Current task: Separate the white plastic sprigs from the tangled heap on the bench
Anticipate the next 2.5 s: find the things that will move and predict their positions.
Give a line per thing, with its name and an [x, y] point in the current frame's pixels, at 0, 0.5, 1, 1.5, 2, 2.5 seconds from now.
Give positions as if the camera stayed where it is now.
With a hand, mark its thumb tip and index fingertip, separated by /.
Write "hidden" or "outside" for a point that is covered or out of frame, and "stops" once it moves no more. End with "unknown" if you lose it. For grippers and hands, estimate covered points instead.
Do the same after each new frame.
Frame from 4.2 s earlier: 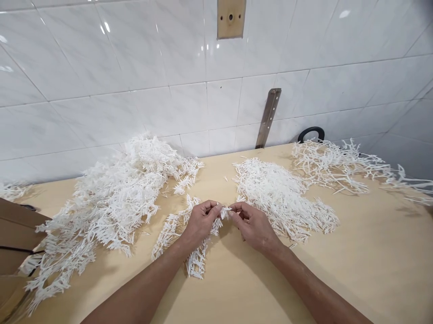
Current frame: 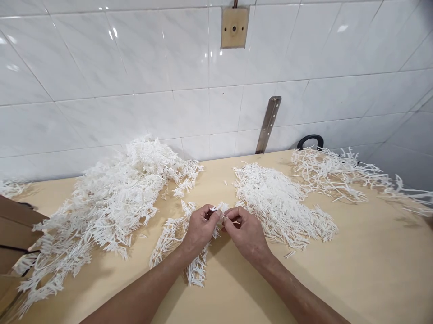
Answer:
right hand: [224, 219]/[226, 221] [227, 208]/[226, 214] [227, 218]/[225, 211] [226, 214]/[227, 216] [231, 207]/[230, 210] [227, 214]/[227, 215]

